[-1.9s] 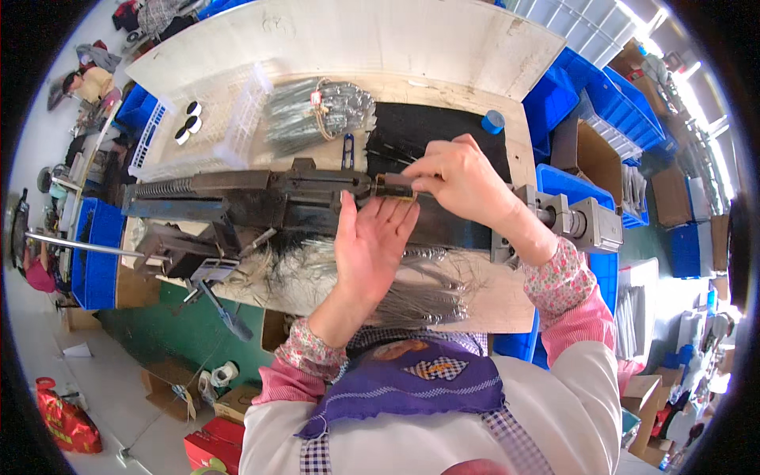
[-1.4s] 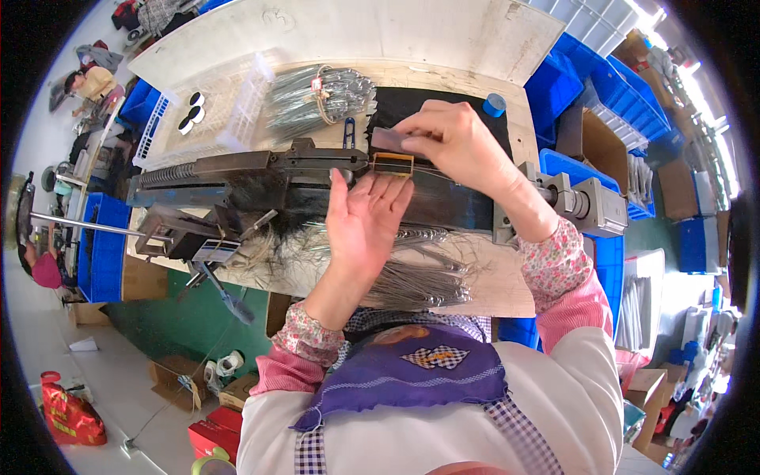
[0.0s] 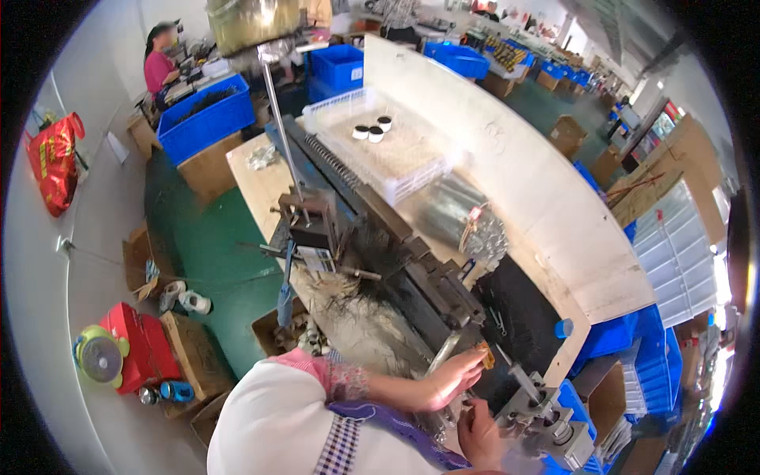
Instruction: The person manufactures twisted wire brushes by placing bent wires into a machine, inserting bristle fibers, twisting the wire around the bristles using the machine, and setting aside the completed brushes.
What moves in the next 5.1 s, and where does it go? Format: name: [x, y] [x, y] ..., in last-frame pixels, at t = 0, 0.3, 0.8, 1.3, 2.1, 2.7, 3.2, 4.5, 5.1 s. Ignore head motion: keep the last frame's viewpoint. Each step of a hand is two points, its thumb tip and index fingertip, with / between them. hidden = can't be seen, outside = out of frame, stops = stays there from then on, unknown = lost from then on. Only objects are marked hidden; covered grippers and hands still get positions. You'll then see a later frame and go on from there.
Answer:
small yellow bristle tray: [487, 357] [463, 364] stops
flat grey metal block: [468, 411] [467, 413] [465, 417] [463, 420] [508, 451] [464, 433] [505, 455] hidden [487, 311]
blue dispenser lever: [285, 306] [285, 306] [230, 282] [283, 305] stops
twisted wire brush: [500, 353] [500, 353] [500, 353] [500, 353] [500, 353] [500, 353] [500, 353] [508, 329] hidden
bent looped wire: hidden hidden hidden hidden hidden hidden [460, 407] [495, 346] [475, 306]
left hand: [480, 352]/[485, 353] [403, 363]/[425, 349] [232, 295]/[209, 267] [426, 384]/[449, 376] [451, 407]/[482, 405] [432, 401]/[456, 393] [451, 421]/[455, 418] [492, 354]/[477, 348] [438, 336]/[443, 344]
right hand: [466, 414]/[472, 400] [451, 427]/[457, 422] [452, 429]/[459, 424] [455, 420]/[463, 421] [499, 439]/[504, 441] [460, 431]/[468, 430] [509, 450]/[516, 440] [502, 357]/[511, 349] [481, 317]/[486, 312]

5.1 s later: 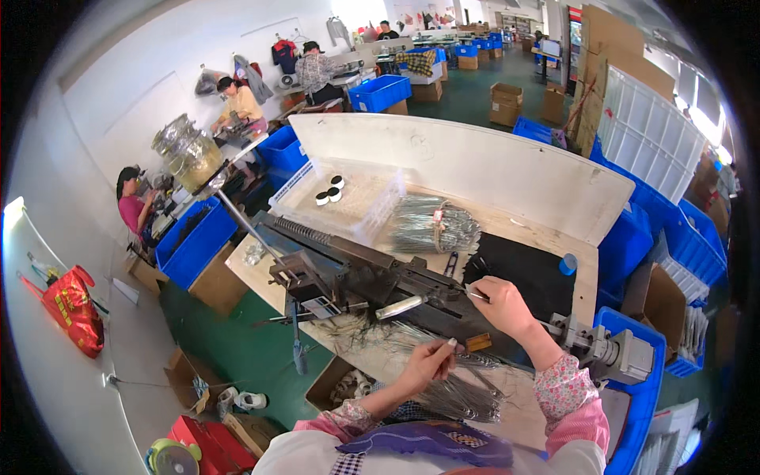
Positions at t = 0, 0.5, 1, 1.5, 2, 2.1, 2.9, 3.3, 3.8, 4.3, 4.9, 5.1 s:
small yellow bristle tray: [477, 343] [477, 343] [477, 343] [492, 337] [492, 341] [492, 342] hidden hidden [496, 388] [504, 389] [479, 290] [487, 299]
flat grey metal block: [477, 292] [484, 295] [495, 348] hidden hidden hidden hidden [500, 374] [509, 384] [520, 384] [497, 282] [503, 280]
white clamp lever: [399, 308] [448, 325] [442, 328] stops
bent looped wire: [467, 293] [479, 300] [491, 307] stops
tuft of black bristles: hidden hidden hidden hidden [363, 306] [364, 306] [506, 315] [493, 316] [496, 316] [501, 309] [482, 293] [482, 293]
left hand: [446, 332]/[455, 338] [471, 337]/[458, 327] [281, 345]/[269, 338] [352, 304]/[369, 318] [363, 310]/[372, 318] [364, 310]/[373, 318] [506, 320]/[509, 335] [489, 323]/[493, 335] [494, 318]/[497, 331] [499, 309]/[503, 320] [482, 298]/[488, 308] [478, 301]/[484, 313]
right hand: [474, 300]/[476, 293] [478, 299]/[477, 294] [492, 354]/[493, 338] [502, 338]/[503, 329] [502, 342]/[503, 332] [502, 341]/[503, 332] [498, 341]/[503, 332] [498, 381]/[509, 377] [503, 390]/[513, 382] [517, 390]/[521, 380] [492, 294]/[488, 290] [495, 295]/[491, 291]

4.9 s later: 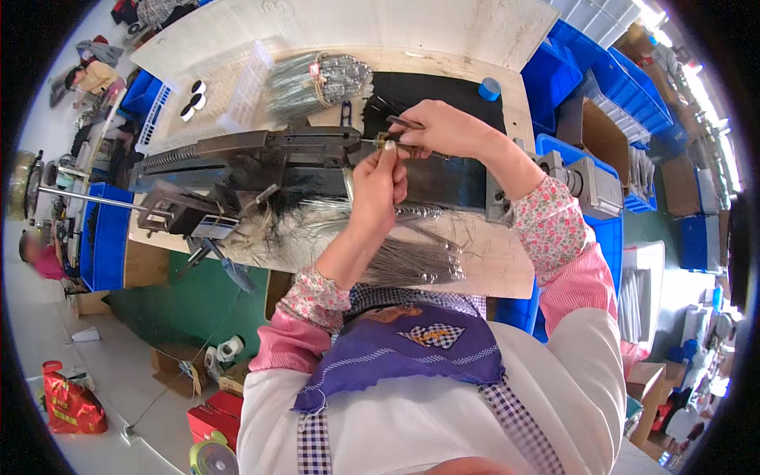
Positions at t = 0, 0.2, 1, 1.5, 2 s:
small yellow bristle tray: [386, 139] [400, 146] [397, 150] [385, 144] [386, 152]
flat grey metal block: [405, 123] [413, 120] [400, 139] [399, 141] [383, 140]
left hand: [392, 146]/[404, 156] [388, 151]/[401, 163] [342, 150]/[413, 142] [333, 150]/[395, 148] [327, 152]/[388, 144]
right hand: [404, 139]/[397, 136] [408, 139]/[401, 136] [417, 139]/[408, 128] [414, 154]/[405, 148] [402, 140]/[393, 133]

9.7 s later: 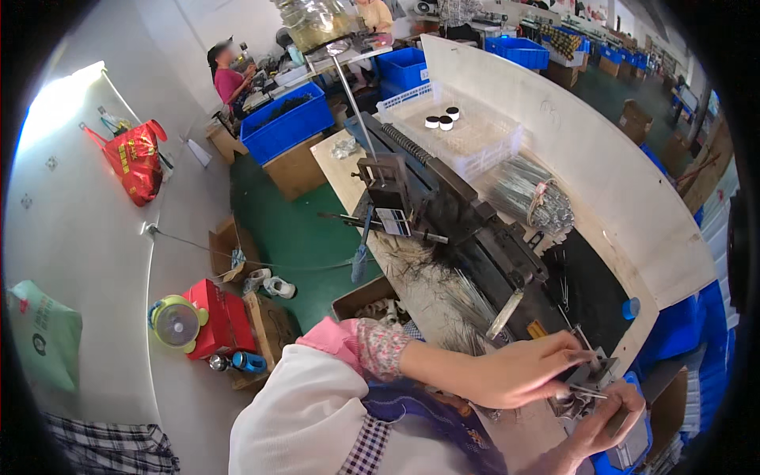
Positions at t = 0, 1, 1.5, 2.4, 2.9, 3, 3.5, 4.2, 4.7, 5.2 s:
small yellow bristle tray: [537, 331] [537, 331] [537, 331] [537, 331] [537, 331] [537, 331] [535, 334] [533, 338] [535, 348] [537, 361]
flat grey metal block: [615, 420] hidden hidden [537, 272] hidden hidden hidden hidden hidden hidden
white clamp lever: [505, 313] [505, 313] [505, 313] [505, 313] [505, 247] [505, 245] [501, 298] [508, 292] stops
bent looped wire: [565, 318] [561, 278] [564, 268] hidden hidden hidden hidden hidden hidden hidden
bent looped wire: hidden hidden [517, 348] [526, 263] [536, 271] [532, 269] [543, 285] [556, 306] stops
tuft of black bristles: hidden hidden hidden hidden hidden hidden hidden [425, 234] [567, 314] [557, 309]
left hand: [557, 403]/[583, 369] [490, 241]/[502, 247] [507, 352]/[503, 354] [477, 283]/[479, 305] [494, 227]/[513, 257] [489, 227]/[506, 256] [497, 321]/[502, 301] [424, 238]/[431, 253] [566, 313]/[559, 331] [556, 313]/[547, 327]
right hand: [612, 394]/[611, 392] [563, 313]/[561, 305] [573, 288]/[576, 289] [537, 277]/[538, 268] [547, 283]/[546, 276] [540, 283]/[539, 274] [537, 292]/[537, 285] [537, 341]/[546, 337] [537, 333]/[544, 327] [533, 352]/[540, 347]

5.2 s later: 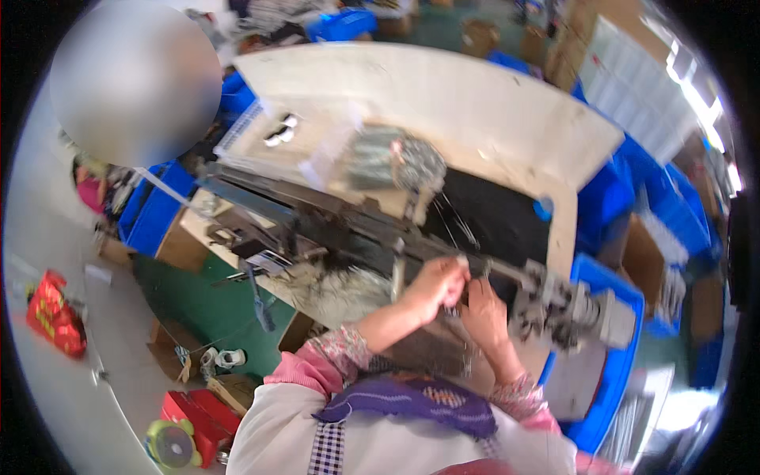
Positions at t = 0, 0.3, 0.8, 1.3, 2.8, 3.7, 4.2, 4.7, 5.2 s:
small yellow bristle tray: [472, 310] [478, 320] [445, 245] [452, 250] [435, 249] [433, 246] [442, 257] [455, 270] [467, 283]
flat grey metal block: hidden hidden [461, 229] [465, 224] [437, 241] [450, 232] hidden hidden hidden
tuft of black bristles: [463, 256] [440, 239] [441, 239] [441, 239] hidden [435, 244] hidden hidden hidden
left hand: [464, 261]/[462, 277] [441, 244]/[447, 260] [439, 246]/[447, 261] [437, 246]/[444, 267] [391, 238]/[441, 243] [386, 236]/[427, 256] [398, 229]/[432, 243] [415, 302]/[433, 297] [301, 332]/[302, 303]
right hand: [467, 301]/[470, 294] [494, 331]/[492, 318] [455, 244]/[449, 239] [454, 244]/[470, 253] [453, 248]/[449, 243] [457, 247]/[465, 243] [455, 262]/[460, 251] [481, 321]/[466, 299] [406, 320]/[387, 302]

